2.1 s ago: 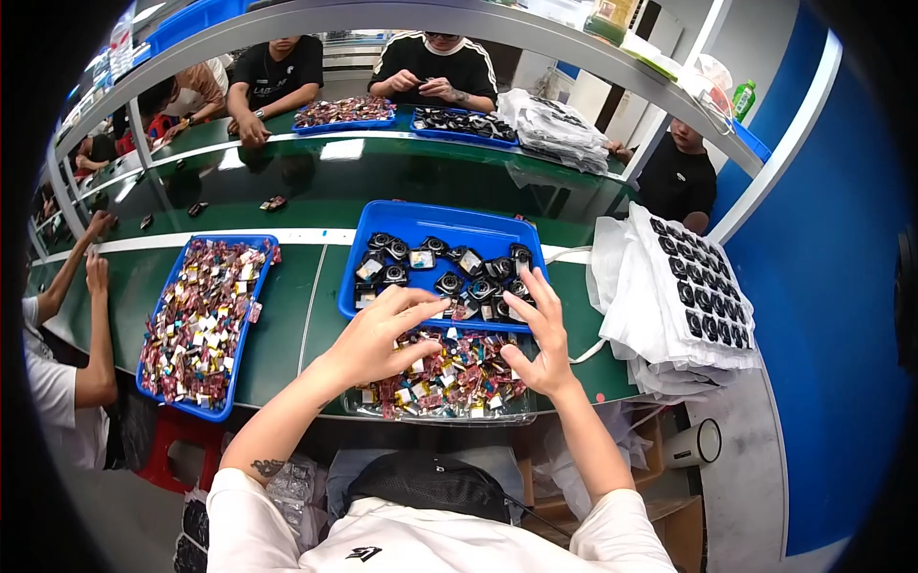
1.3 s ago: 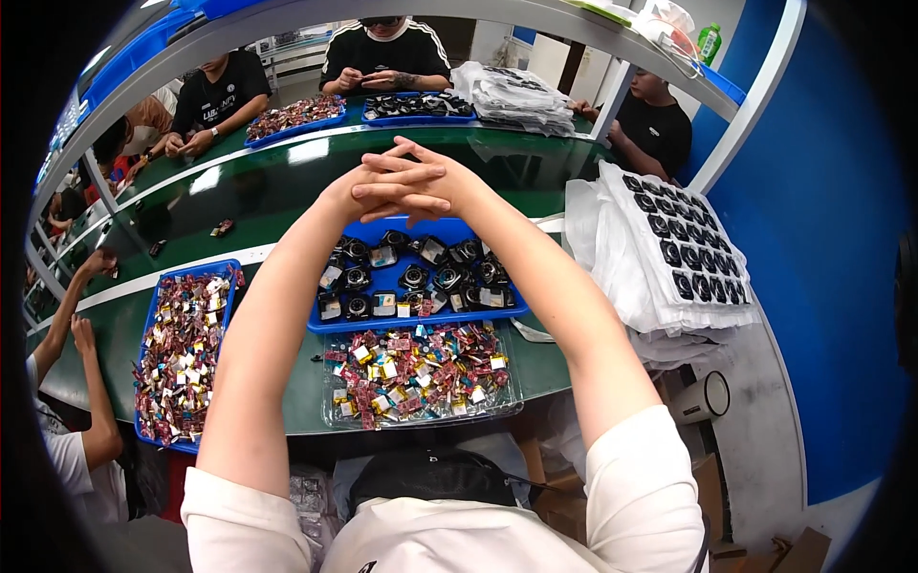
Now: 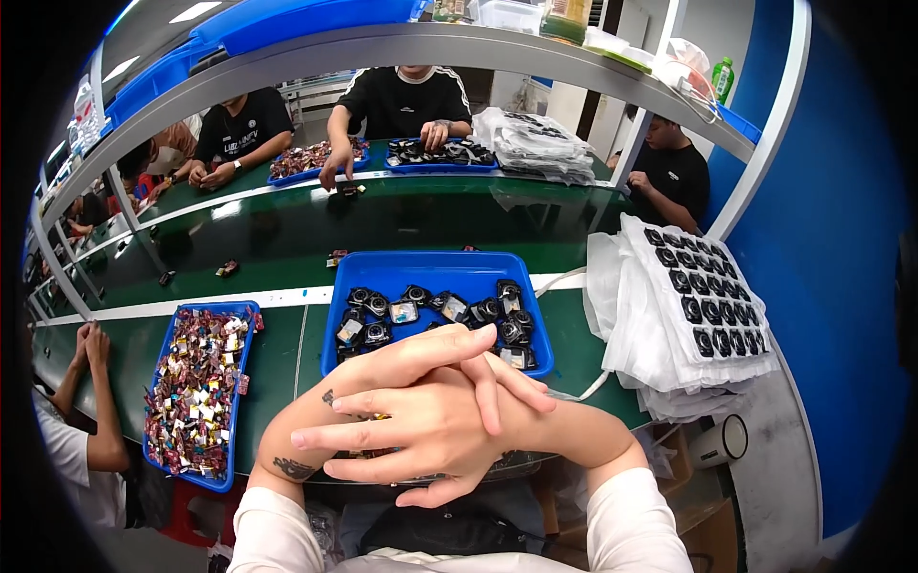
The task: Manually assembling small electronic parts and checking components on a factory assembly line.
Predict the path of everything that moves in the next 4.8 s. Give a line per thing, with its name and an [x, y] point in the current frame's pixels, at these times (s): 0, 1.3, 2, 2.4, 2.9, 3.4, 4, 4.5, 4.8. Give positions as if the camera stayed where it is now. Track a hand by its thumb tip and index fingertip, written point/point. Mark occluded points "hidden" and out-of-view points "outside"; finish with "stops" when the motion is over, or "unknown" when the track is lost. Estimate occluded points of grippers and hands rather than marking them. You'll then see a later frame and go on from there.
left hand: [473, 327]/[505, 354] [489, 309]/[485, 366] unknown
right hand: [406, 497]/[346, 467] [408, 464]/[367, 410] [393, 447]/[341, 354] [442, 468]/[365, 396] [445, 411]/[448, 331] [410, 436]/[382, 333] [366, 417]/[330, 404] [525, 249]/[474, 201] [576, 216]/[445, 205]

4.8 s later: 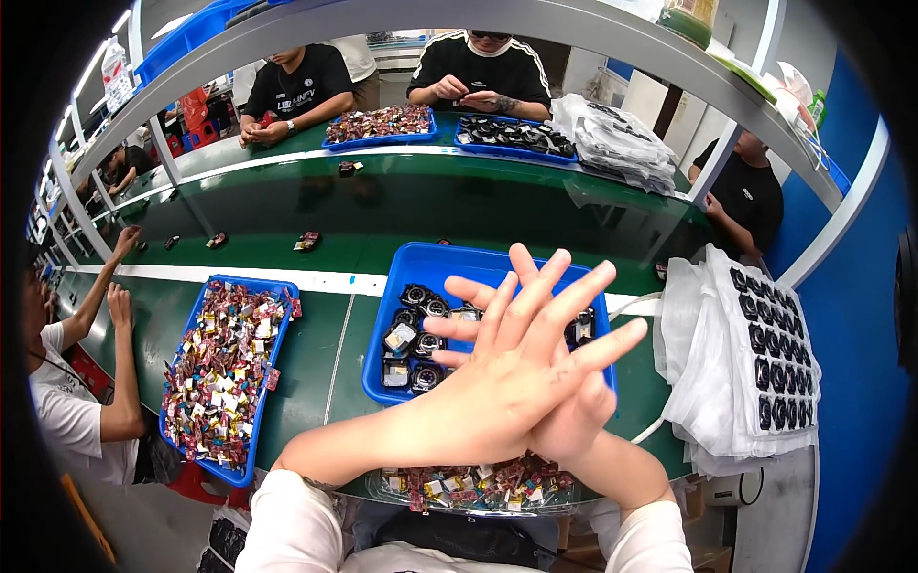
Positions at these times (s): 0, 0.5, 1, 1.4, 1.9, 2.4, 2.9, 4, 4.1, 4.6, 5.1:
red circuit board with battery: hidden hidden hidden hidden hidden hidden hidden [505, 395] [505, 395] [509, 373] [500, 314]
left hand: [562, 369]/[628, 315] [580, 449]/[574, 394] [571, 430]/[564, 395] [587, 488]/[639, 434] [576, 414]/[650, 409] [588, 475]/[639, 464] [610, 463]/[637, 448] [524, 333]/[525, 320] [491, 383]/[493, 364] [486, 355]/[489, 348] [485, 310]/[483, 321]
right hand: [728, 311]/[539, 224] [527, 362]/[426, 326] [617, 330]/[488, 277] [559, 424]/[471, 341] [618, 309]/[493, 268] [542, 357]/[454, 378] [524, 330]/[501, 400] [528, 265]/[536, 271] [513, 283]/[521, 287] [506, 354]/[495, 358] [536, 319]/[529, 310]

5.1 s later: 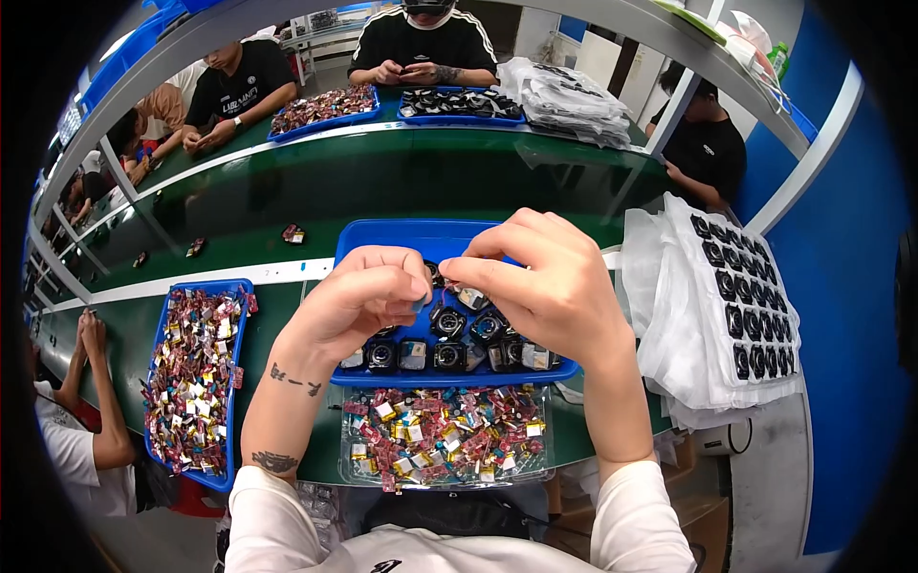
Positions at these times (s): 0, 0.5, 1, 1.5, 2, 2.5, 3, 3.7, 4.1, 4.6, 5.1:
red circuit board with battery: [435, 279] [502, 211] [428, 263] [431, 257] [444, 267] [433, 265] [392, 271] [385, 265] [361, 262] [383, 270] [400, 274]
black watch case: [413, 355] [413, 355] [413, 355] [413, 355] [413, 355] [413, 355] [413, 355] [410, 358] [419, 282] [429, 241] [426, 250]
left hand: [419, 277]/[420, 289] [452, 337]/[421, 323] [421, 241]/[423, 253] [425, 239]/[427, 246] [435, 256]/[430, 250] [413, 268]/[420, 242] [426, 274]/[422, 273] [419, 262]/[410, 261] [401, 251]/[393, 256] [409, 261]/[406, 255] [411, 250]/[401, 246]
right hand: [475, 282]/[465, 272] [506, 213]/[490, 200] [444, 269]/[447, 249] [462, 253]/[459, 246] [463, 263]/[470, 254] [452, 269]/[460, 262] [459, 271]/[454, 258] [415, 361]/[424, 341] [432, 270]/[431, 263] [461, 258]/[441, 233] [439, 257]/[428, 227]

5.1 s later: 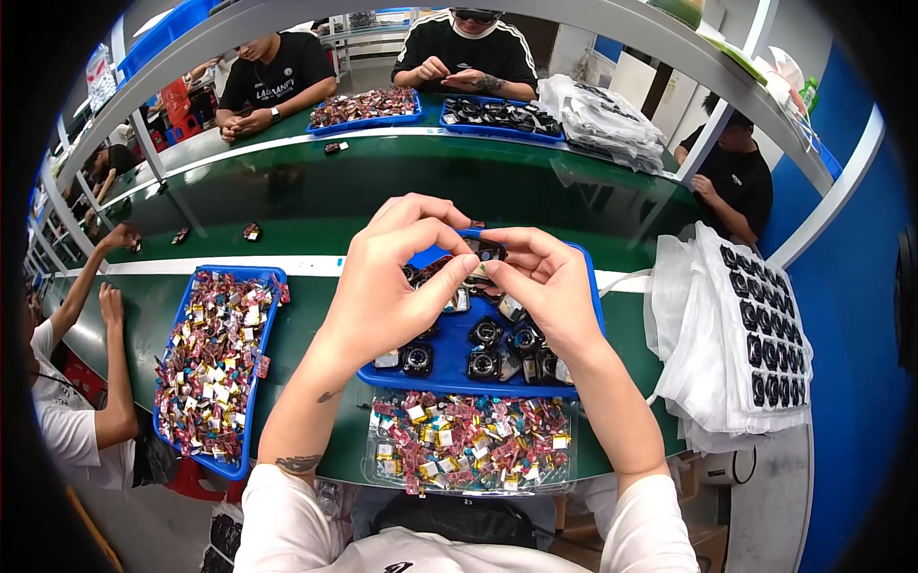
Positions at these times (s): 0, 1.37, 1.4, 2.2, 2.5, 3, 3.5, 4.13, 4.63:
red circuit board with battery: [456, 279] hidden hidden [502, 269] [487, 254] [438, 204] hidden hidden [512, 211]
black watch case: [483, 258] [482, 255] [483, 256] [516, 253] [501, 247] [451, 210] hidden hidden [518, 208]
left hand: [468, 257]/[458, 251] [472, 263]/[469, 255] [474, 263]/[470, 254] [491, 279]/[484, 272] [481, 259]/[476, 253] [429, 204]/[430, 204] [362, 206]/[346, 206] [358, 236]/[359, 207] [518, 226]/[530, 196]
right hand: [489, 266]/[479, 236] [490, 265]/[485, 242] [493, 263]/[488, 241] [512, 252]/[517, 242] [503, 257]/[503, 238] [517, 252]/[516, 225] [538, 275]/[498, 251] [548, 271]/[537, 248] [643, 237]/[636, 215]

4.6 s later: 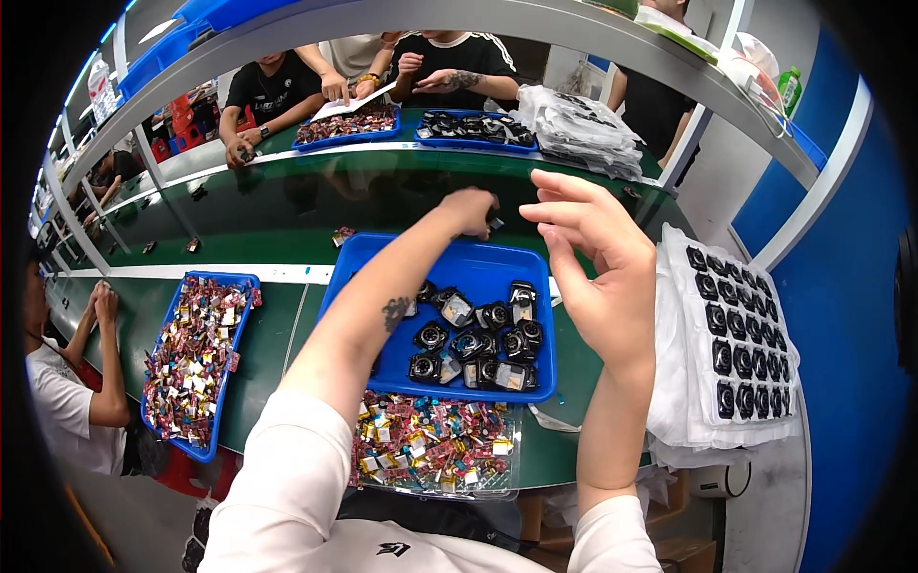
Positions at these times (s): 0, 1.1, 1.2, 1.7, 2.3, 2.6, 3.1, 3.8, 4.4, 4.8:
red circuit board with battery: [491, 223] [453, 244] stops
black watch case: [496, 221] [473, 245] stops
red circuit board with battery: hidden hidden hidden [354, 389] [440, 291] [446, 274] [447, 282] [465, 264] [452, 277] [431, 272]
left hand: [497, 238]/[510, 208] [326, 392]/[324, 386] [325, 393]/[323, 388] [337, 389]/[338, 381] [420, 276]/[417, 263] [423, 281]/[432, 267] [427, 294]/[434, 297] [432, 280]/[430, 270] [432, 291]/[423, 288] [440, 286]/[443, 269]
right hand: [572, 236]/[555, 213] [514, 227]/[522, 264] [509, 230]/[522, 267] [417, 359]/[415, 331] [457, 293]/[447, 257] [457, 282]/[461, 216] [458, 302]/[459, 243] [476, 272]/[513, 204] [477, 276]/[482, 247] [464, 258]/[468, 238]

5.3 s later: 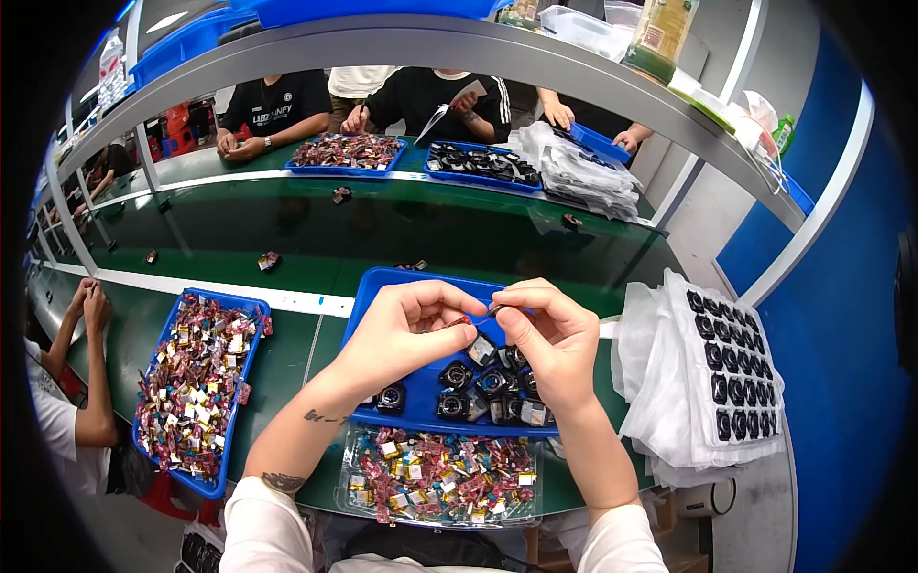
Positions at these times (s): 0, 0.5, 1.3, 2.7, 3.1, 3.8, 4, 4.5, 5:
red circuit board with battery: [470, 318] [463, 317] [446, 322] [429, 314] [444, 316] [443, 320] [446, 320] [474, 304] [474, 301]
black watch case: hidden hidden hidden [488, 346] [481, 308] [473, 310] [474, 311] [494, 302] [493, 300]
left hand: [476, 326]/[476, 324] [475, 323]/[475, 318] [474, 331]/[470, 328] [456, 306]/[455, 305] [462, 308]/[463, 314] [458, 305]/[459, 306] [458, 308]/[459, 310] [470, 314]/[466, 311] [466, 311]/[464, 310]
right hand: [498, 317]/[497, 297] [498, 315]/[497, 297] [503, 312]/[493, 316] [493, 346]/[482, 331] [488, 303]/[490, 283] [477, 313]/[478, 290] [477, 315]/[477, 294] [505, 294]/[508, 283] [498, 296]/[497, 276]

